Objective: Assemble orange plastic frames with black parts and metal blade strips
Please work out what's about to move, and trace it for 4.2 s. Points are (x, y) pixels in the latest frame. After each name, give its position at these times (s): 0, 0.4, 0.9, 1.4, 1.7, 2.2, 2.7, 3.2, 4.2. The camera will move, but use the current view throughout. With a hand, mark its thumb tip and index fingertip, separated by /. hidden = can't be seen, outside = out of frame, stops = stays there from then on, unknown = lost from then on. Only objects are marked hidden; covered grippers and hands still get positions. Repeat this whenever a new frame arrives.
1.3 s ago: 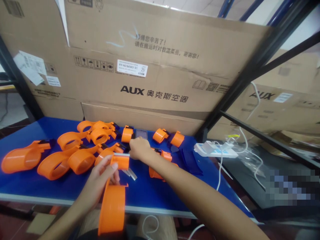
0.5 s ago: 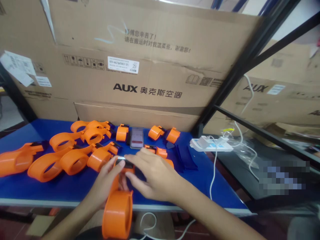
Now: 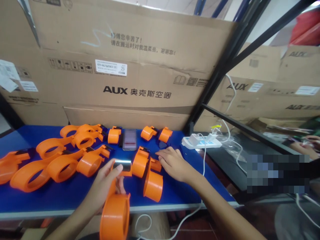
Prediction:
orange plastic frame: (115, 205) (116, 206) (111, 206) (113, 206) (121, 212) (108, 208) (105, 209) (104, 208) (116, 206)
orange plastic frame: (153, 182) (153, 185) (141, 185) stops
black plastic part: (122, 167) (122, 168) (118, 167) (117, 164) (122, 171) (109, 166) (110, 170) (110, 169) (114, 165)
metal blade strip: (123, 161) (122, 163) (118, 162) (117, 159) (114, 159) (109, 160) (110, 164) (110, 165) (114, 159)
long dark blue cover: (164, 155) (164, 155) (164, 155) (163, 151) (136, 160) hidden hidden hidden (165, 160)
left hand: (124, 165)/(122, 169) (123, 166)/(123, 171) (118, 164)/(116, 168) (115, 162)/(120, 174) (120, 164)/(130, 176) (109, 164)/(114, 171) (110, 168)/(112, 173) (110, 167)/(113, 171) (119, 165)/(119, 161)
right hand: (160, 156)/(155, 155) (154, 175)/(149, 164) (165, 169)/(162, 156) (174, 152)/(167, 146) (145, 165)/(144, 162) (158, 155)/(164, 145) (163, 148)/(162, 146) (159, 145)/(158, 144) (135, 159)/(130, 156)

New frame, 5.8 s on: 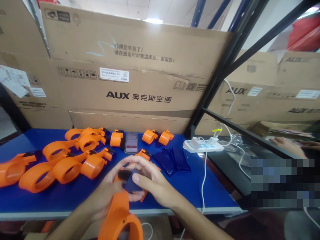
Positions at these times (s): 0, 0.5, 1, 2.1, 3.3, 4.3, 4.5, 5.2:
orange plastic frame: (121, 216) (123, 212) (114, 201) (135, 194) (116, 176) (175, 187) (167, 182) (163, 179)
orange plastic frame: (143, 184) (143, 184) (143, 184) (143, 184) (143, 184) (143, 184) (154, 188) (126, 191)
black plastic part: (125, 175) hidden hidden hidden hidden (172, 164) (165, 162) (164, 160)
small dark blue guard: (133, 182) (125, 173) (110, 164) (114, 166) hidden hidden hidden hidden
long dark blue cover: (165, 162) (165, 162) (161, 159) (138, 171) (130, 188) hidden hidden hidden
left hand: (133, 180)/(133, 159) (133, 177)/(135, 162) (115, 165)/(126, 164) (121, 166)/(119, 154) (123, 178)/(114, 163) (146, 201)/(148, 180) (144, 204)/(147, 189) unknown
right hand: (133, 174)/(127, 158) (132, 165)/(132, 162) (159, 160)/(162, 155) (136, 173)/(132, 161) (134, 198)/(128, 171) (181, 175)/(177, 170) (173, 173)/(172, 167) (142, 160)/(138, 151)

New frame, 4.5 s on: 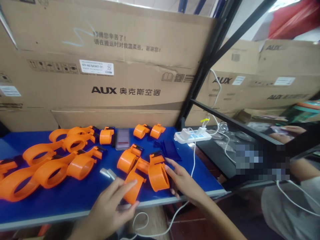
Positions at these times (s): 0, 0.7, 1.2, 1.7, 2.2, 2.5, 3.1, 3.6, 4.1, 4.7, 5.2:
orange plastic frame: (134, 183) (116, 188) (85, 198) (93, 193) (97, 200) (97, 200) (95, 205) (101, 199) (88, 195) (92, 195) (95, 188)
metal blade strip: (112, 174) (112, 174) (112, 174) (118, 165) (123, 155) (123, 157) (115, 156) (105, 152) (95, 151) (99, 152) (96, 147)
right hand: (164, 165)/(163, 159) (128, 155)/(125, 146) (111, 165)/(108, 161) (124, 168)/(124, 170) (128, 156)/(130, 162) (130, 159)/(131, 164) (121, 155)/(120, 164) (108, 164)/(112, 143) (112, 142)/(112, 137) (113, 141)/(112, 141) (120, 132)/(115, 134)

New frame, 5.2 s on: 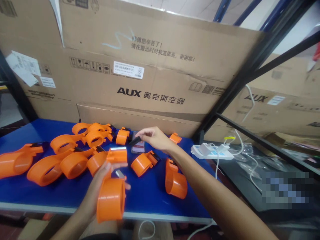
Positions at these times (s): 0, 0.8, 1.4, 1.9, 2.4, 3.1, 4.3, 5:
orange plastic frame: (112, 189) (130, 196) (148, 203) (136, 209) (135, 209) (134, 206) (136, 207) (138, 203)
metal blade strip: (118, 148) (132, 151) (144, 154) (138, 160) (140, 163) (136, 159) (133, 158) hidden
black plastic part: (135, 141) (143, 166) (147, 160) (137, 163) (139, 167) (135, 163) (132, 163) (127, 160)
small dark blue guard: hidden hidden hidden hidden (170, 153) (163, 154) (148, 166) (148, 174)
right hand: (141, 136)/(135, 138) (151, 165)/(149, 160) (158, 165)/(152, 162) (169, 152)/(163, 148) (174, 155)/(167, 153) (164, 153)/(157, 151) (147, 168)/(142, 157) (151, 172)/(144, 169)

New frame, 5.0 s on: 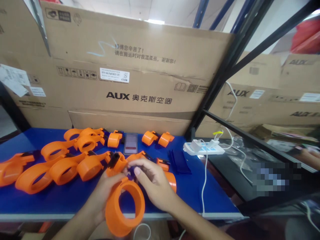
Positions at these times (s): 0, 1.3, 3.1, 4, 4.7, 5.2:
orange plastic frame: (124, 201) (122, 210) hidden (122, 204) (121, 205) (125, 203)
black plastic part: (114, 161) (120, 165) hidden hidden hidden hidden
small dark blue guard: (132, 172) (128, 167) hidden (115, 170) (114, 171) (117, 169)
long dark blue cover: (181, 162) (181, 162) hidden (172, 148) (165, 149) (165, 148)
right hand: (135, 169)/(128, 168) (134, 175)/(128, 155) (173, 157)/(176, 156) (171, 151)/(173, 152) (163, 151)/(167, 143) (164, 150)/(166, 142)

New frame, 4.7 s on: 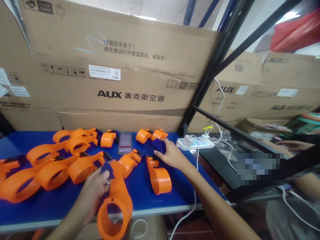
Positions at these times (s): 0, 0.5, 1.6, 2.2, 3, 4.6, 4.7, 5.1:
orange plastic frame: (115, 204) (119, 202) (130, 196) (99, 193) (91, 202) hidden (68, 206) (103, 192)
black plastic part: hidden hidden hidden hidden hidden hidden (97, 174) (122, 175)
long dark blue cover: (158, 145) (159, 144) (131, 172) (110, 210) (93, 225) hidden (78, 208) hidden
metal blade strip: hidden hidden hidden hidden (90, 182) hidden hidden (131, 182)
left hand: (113, 169)/(116, 163) (117, 169)/(119, 163) (111, 173)/(110, 163) (85, 221)/(92, 183) (81, 211)/(76, 198) unknown
right hand: (157, 148)/(160, 139) (157, 147)/(159, 139) (126, 180)/(124, 162) (113, 222)/(111, 188) (100, 235)/(95, 202) (102, 191)/(99, 183) (106, 194)/(102, 182) (137, 195)/(130, 190)

